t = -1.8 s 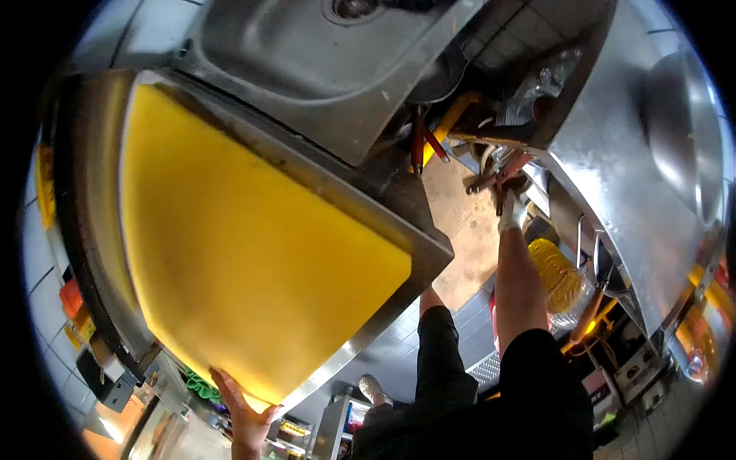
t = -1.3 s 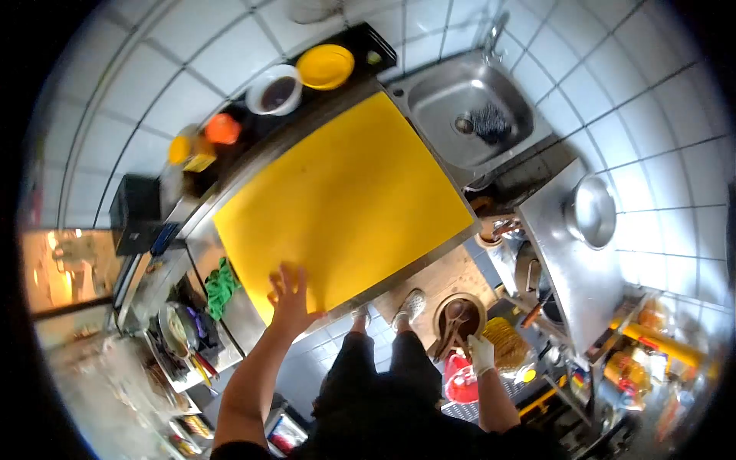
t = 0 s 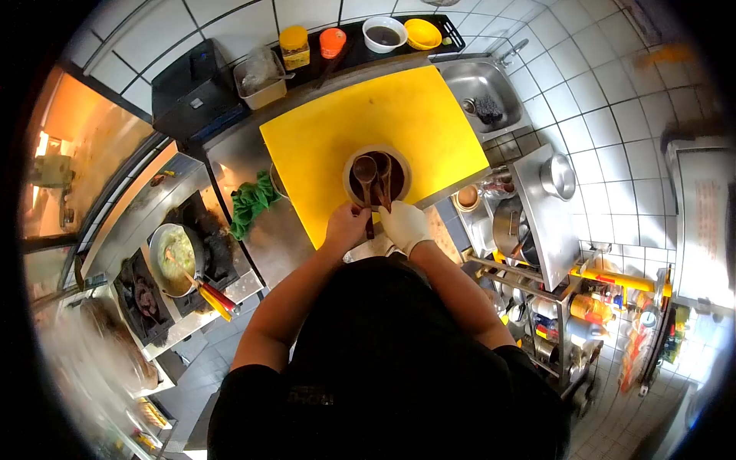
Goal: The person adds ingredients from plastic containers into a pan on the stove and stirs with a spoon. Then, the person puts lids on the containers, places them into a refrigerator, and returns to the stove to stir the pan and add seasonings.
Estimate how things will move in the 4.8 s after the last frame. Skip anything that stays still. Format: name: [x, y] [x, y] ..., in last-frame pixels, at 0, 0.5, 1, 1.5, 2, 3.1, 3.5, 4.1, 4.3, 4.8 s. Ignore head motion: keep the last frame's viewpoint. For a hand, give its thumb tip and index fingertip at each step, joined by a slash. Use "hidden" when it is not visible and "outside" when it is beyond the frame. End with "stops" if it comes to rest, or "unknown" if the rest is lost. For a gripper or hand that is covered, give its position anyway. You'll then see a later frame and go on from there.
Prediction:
beige clay pot with handle: [377, 177] [382, 177] [372, 179] [380, 176] [376, 164] [319, 201] [315, 205] [334, 183] stops
wooden spoon: [366, 182] [366, 177] [355, 177] [364, 176] hidden hidden hidden [336, 176] [334, 184] [323, 182]
bunch of wooden spoons: [383, 182] [490, 175] [478, 224] [479, 194] [476, 194] [476, 194] [476, 194] hidden hidden hidden
left hand: [367, 212]/[359, 211] [380, 211]/[376, 188] [389, 211]/[374, 202] [391, 201]/[387, 196] [394, 178]/[385, 178] [292, 222]/[303, 207] [291, 221]/[303, 209] [355, 220]/[337, 211] [346, 216]/[320, 204] [311, 264]/[298, 249]
right hand: [383, 210]/[394, 212] [472, 211]/[469, 212] [467, 235]/[461, 237] [472, 203]/[467, 204] [473, 221]/[475, 209] [436, 200]/[441, 176] [477, 236]/[480, 221] [459, 283]/[457, 281] [455, 280]/[453, 279] [443, 255]/[438, 256]

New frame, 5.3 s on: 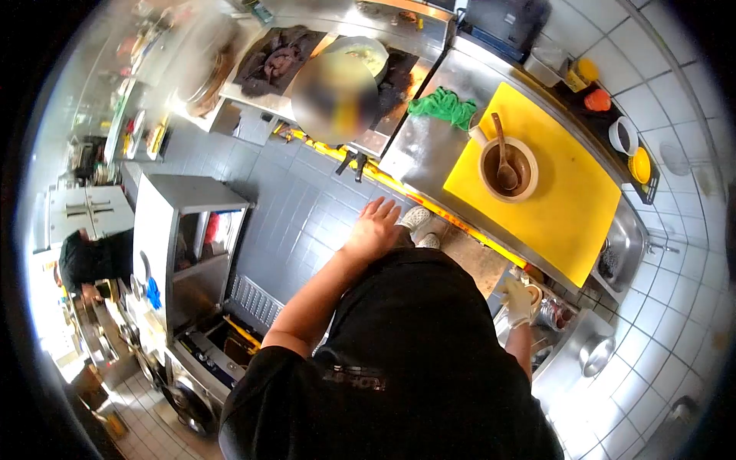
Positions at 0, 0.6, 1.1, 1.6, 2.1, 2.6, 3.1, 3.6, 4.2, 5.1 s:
ladle with yellow handle: [346, 102] [346, 102] [346, 102] [346, 102] [346, 102] [345, 86] [342, 84] [335, 78] [338, 73] [343, 70]
left hand: [398, 231]/[398, 207] [343, 203]/[332, 188] [340, 162]/[330, 148] [334, 144]/[340, 148] [332, 148]/[313, 145] [336, 118]/[348, 104] [338, 100]/[340, 91] [336, 101]/[338, 94] [340, 94]/[339, 91] [340, 89]/[337, 89]
right hand: [510, 280]/[504, 279] [487, 301]/[486, 298] [447, 328]/[444, 330] [444, 338]/[440, 341] [488, 305]/[488, 303] [473, 266]/[470, 268] [474, 277]/[472, 281] stops

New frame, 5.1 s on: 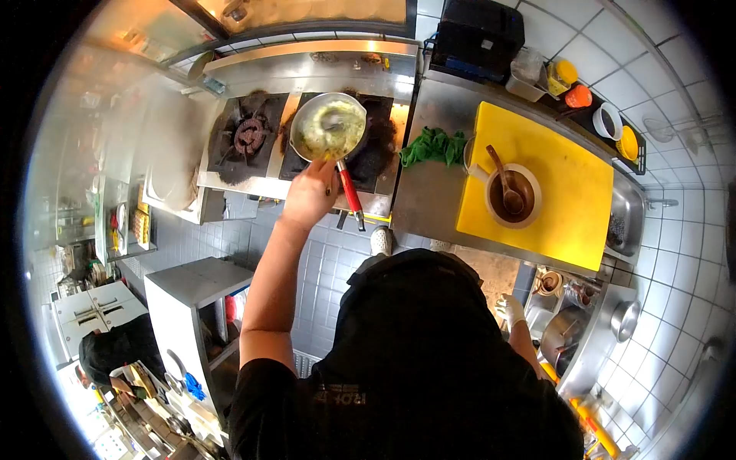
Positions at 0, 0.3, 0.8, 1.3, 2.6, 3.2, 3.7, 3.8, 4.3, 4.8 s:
ladle with yellow handle: [331, 149] [334, 151] [333, 165] [321, 149] [283, 167] [275, 159] [316, 148] [325, 148] [297, 171] [275, 165]
left hand: [339, 179]/[336, 180] [338, 182]/[338, 172] [344, 190]/[341, 187] [331, 175]/[329, 171] [260, 193]/[269, 180] [278, 209]/[279, 192] [323, 180]/[324, 164] [330, 179]/[331, 163] [259, 188]/[271, 179] [266, 196]/[270, 182]

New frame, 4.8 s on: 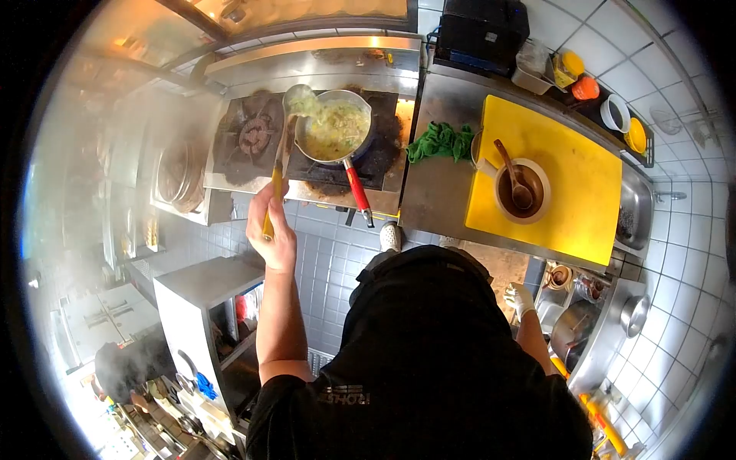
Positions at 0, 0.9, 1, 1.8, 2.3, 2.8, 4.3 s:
ladle with yellow handle: [279, 167] [326, 161] [331, 170] [340, 156] [346, 165] [336, 161] [336, 155]
left hand: [271, 199]/[275, 184] [336, 197]/[338, 187] [341, 198]/[343, 192] [353, 195]/[352, 179] [371, 203]/[361, 181] [355, 198]/[350, 181] [345, 184]/[343, 182]

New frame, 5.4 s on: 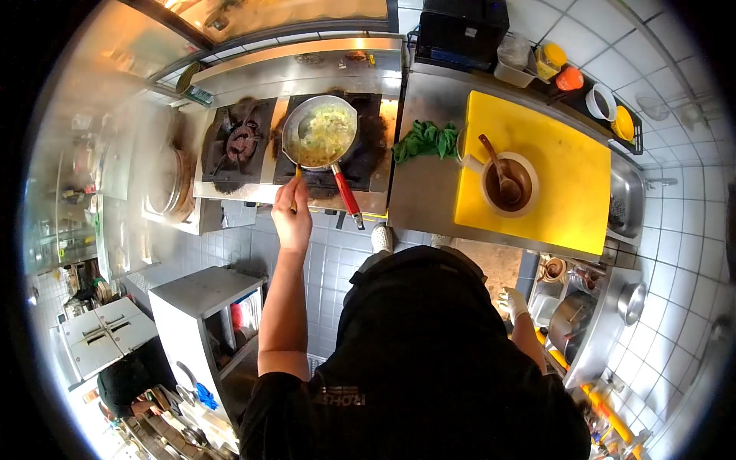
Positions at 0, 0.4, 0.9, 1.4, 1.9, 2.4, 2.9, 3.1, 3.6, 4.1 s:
ladle with yellow handle: [299, 163] [297, 182] [270, 167] [269, 175] [318, 180] [337, 173] stops
rectangular metal container: [515, 66] [515, 66] [515, 66] [515, 66] [515, 66] [515, 66] [515, 66] [515, 66] [515, 62] [489, 158]
clear plastic bag of seasoning: [515, 52] [515, 52] [515, 52] [515, 52] [515, 52] [515, 52] [515, 52] [515, 52] [517, 57] [505, 160]
small metal spoon: hidden hidden hidden hidden hidden [537, 77] [537, 77] [537, 77] [533, 84] [475, 192]
left hand: [298, 185]/[298, 178] [266, 198]/[275, 190] [251, 201]/[256, 187] [266, 227]/[266, 210] [325, 226]/[328, 206] [359, 227]/[350, 197] [476, 130]/[459, 112] [512, 71]/[492, 86] [507, 69]/[507, 78] [460, 146]/[460, 147]
right hand: [504, 286]/[502, 288] [503, 281]/[501, 283] [503, 284]/[502, 287] [501, 282]/[499, 285] [504, 283]/[501, 285] [497, 290]/[495, 292] [495, 306]/[499, 303] [506, 297]/[509, 295] [530, 280]/[531, 275] [553, 200]/[567, 170]

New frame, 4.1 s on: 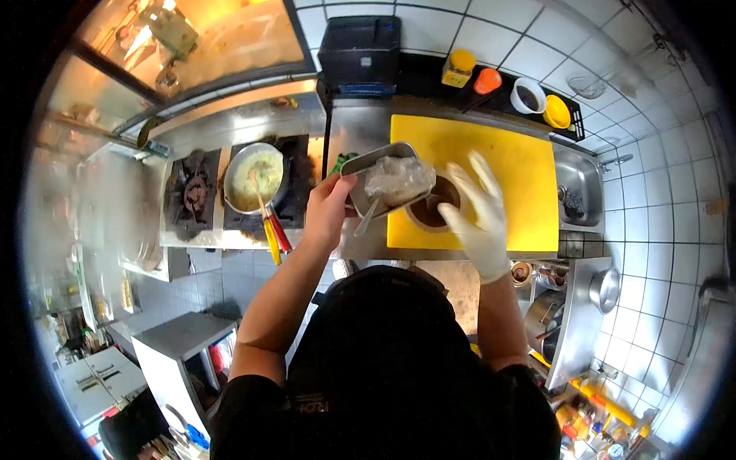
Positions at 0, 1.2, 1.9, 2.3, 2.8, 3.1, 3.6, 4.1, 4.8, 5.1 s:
rectangular metal container: [383, 181] [343, 234] [345, 209] [340, 212] [340, 211] [337, 212] [335, 213] [335, 204] [348, 206] [345, 207]
clear plastic bag of seasoning: [399, 179] [354, 232] [357, 218] [354, 217] [353, 216] [350, 219] [347, 222] [346, 215] [360, 214] [356, 219]
small metal spoon: [368, 216] [304, 259] [325, 242] [327, 237] [320, 242] [310, 240] [302, 236] [295, 236] [233, 218] [309, 240]
left hand: [350, 176]/[357, 176] [292, 234]/[293, 210] [315, 276]/[321, 262] [321, 266]/[324, 251] [314, 255]/[318, 246] [300, 245]/[309, 239] [285, 235]/[297, 232] [265, 241]/[277, 238] [224, 226]/[229, 223] [290, 249]/[299, 241]
right hand: [446, 208]/[454, 175] [366, 215]/[355, 202] [372, 201]/[371, 182] [364, 205]/[368, 180] [363, 205]/[366, 180] [362, 206]/[363, 181] [360, 207]/[362, 183] [360, 195]/[361, 179] [376, 195]/[375, 182] [372, 198]/[370, 184]

